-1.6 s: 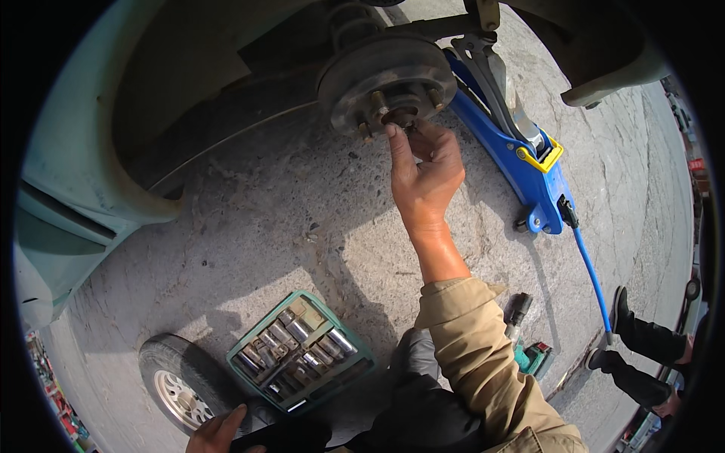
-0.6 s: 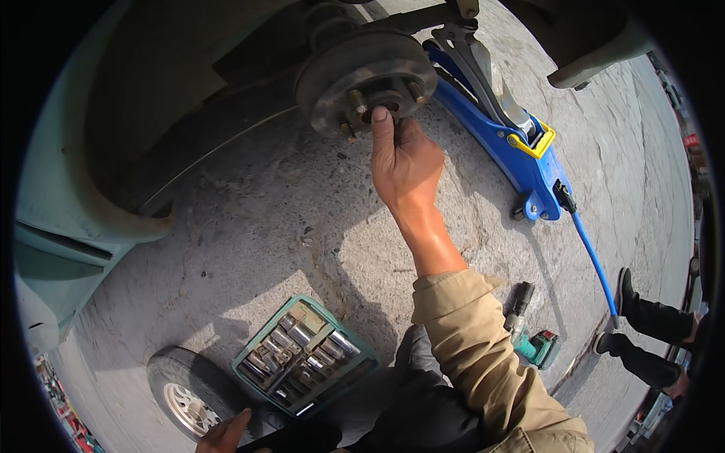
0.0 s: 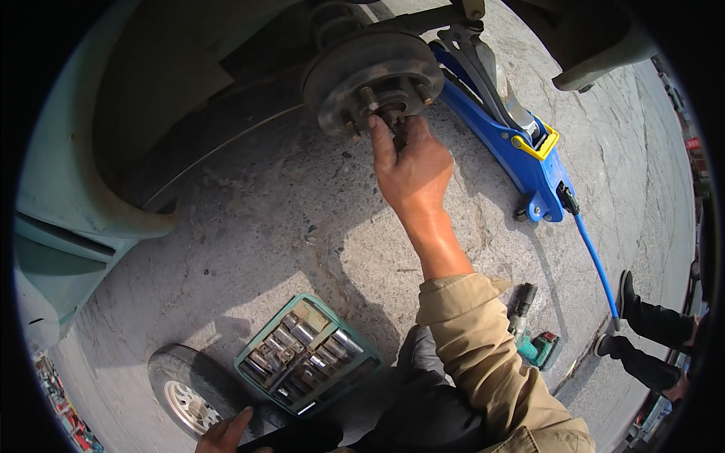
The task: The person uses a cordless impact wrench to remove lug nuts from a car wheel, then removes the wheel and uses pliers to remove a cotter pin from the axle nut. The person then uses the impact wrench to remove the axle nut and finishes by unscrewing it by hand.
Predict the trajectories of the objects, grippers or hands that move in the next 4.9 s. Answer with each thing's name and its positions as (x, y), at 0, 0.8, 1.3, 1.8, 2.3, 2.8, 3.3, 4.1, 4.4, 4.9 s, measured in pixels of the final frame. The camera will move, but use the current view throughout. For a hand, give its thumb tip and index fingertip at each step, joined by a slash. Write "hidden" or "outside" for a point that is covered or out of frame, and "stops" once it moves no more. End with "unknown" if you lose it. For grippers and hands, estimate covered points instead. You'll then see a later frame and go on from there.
right hand: (374, 119)/(397, 130) (386, 124)/(405, 134) (379, 119)/(398, 128) (382, 114)/(399, 130) (377, 127)/(409, 120) (391, 113)/(374, 143) (394, 111)/(379, 132) (385, 133)/(408, 122) (377, 138)/(403, 126) (380, 130)/(408, 125)

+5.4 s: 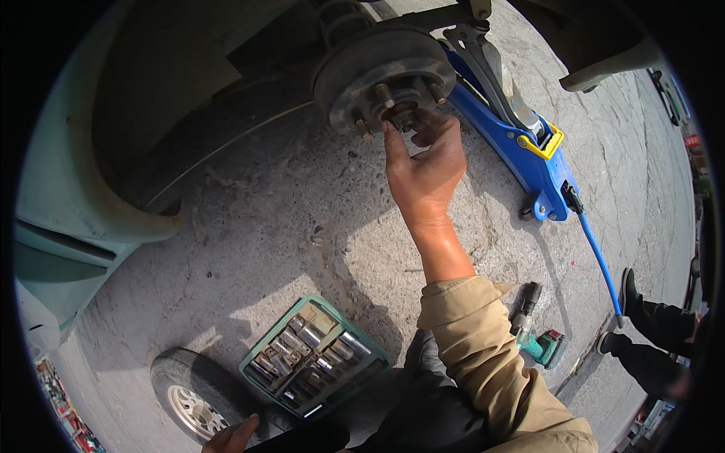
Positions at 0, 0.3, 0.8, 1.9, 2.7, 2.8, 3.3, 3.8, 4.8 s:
right hand: (390, 126)/(419, 118) (390, 131)/(415, 117) (383, 124)/(416, 119) (386, 125)/(415, 121) (400, 117)/(420, 132) (394, 118)/(420, 127) (401, 114)/(416, 134) (397, 110)/(410, 127) (421, 100)/(387, 127)

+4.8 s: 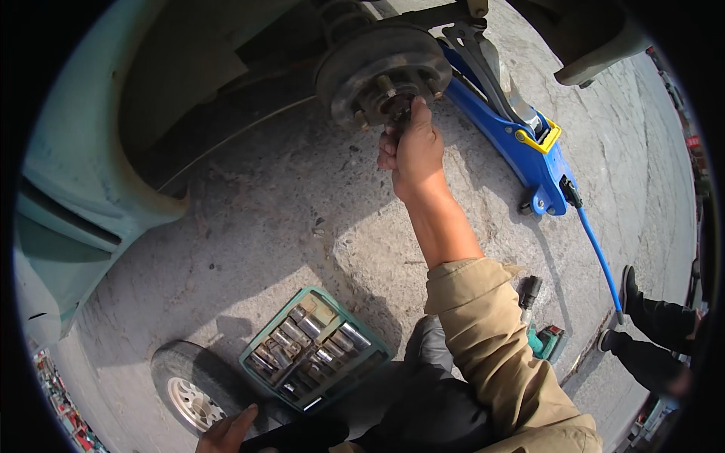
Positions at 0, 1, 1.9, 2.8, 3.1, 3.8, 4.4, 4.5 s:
green cordless impact wrench: (532, 332) (532, 332) (532, 332) (525, 324) (499, 269) (450, 229) (420, 216) (424, 216)
left hand: (268, 451)/(253, 412) (270, 450)/(256, 410) (266, 442)/(258, 401) (282, 392)/(269, 332) (377, 94)/(319, 40) (407, 53)/(362, 29) (404, 52)/(367, 33) (413, 53)/(366, 31)
right hand: (419, 94)/(387, 120) (416, 101)/(388, 121) (418, 105)/(390, 132) (524, 342)/(537, 321) (487, 294)/(487, 280) (413, 249)/(443, 229) (392, 235)/(403, 207) (393, 235)/(402, 209)

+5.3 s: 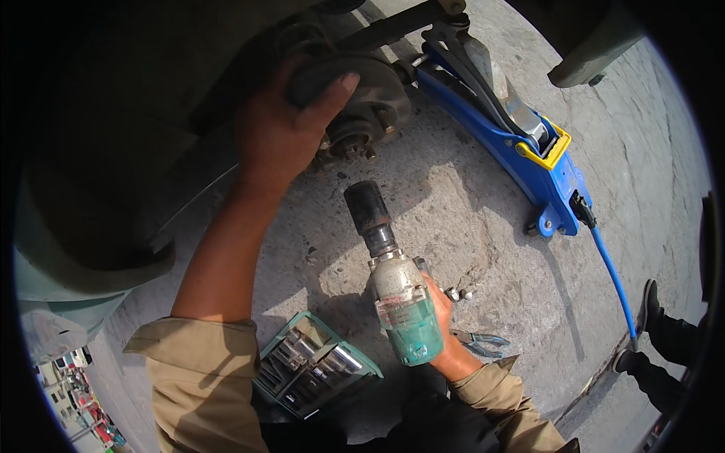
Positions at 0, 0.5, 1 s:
green cordless impact wrench: (401, 297) (420, 294) (390, 269)
left hand: (362, 86)/(318, 62) (365, 126)/(311, 56) (317, 106)/(305, 58)
right hand: (382, 309)/(392, 279) (396, 304)/(400, 284) (377, 278)/(382, 253)

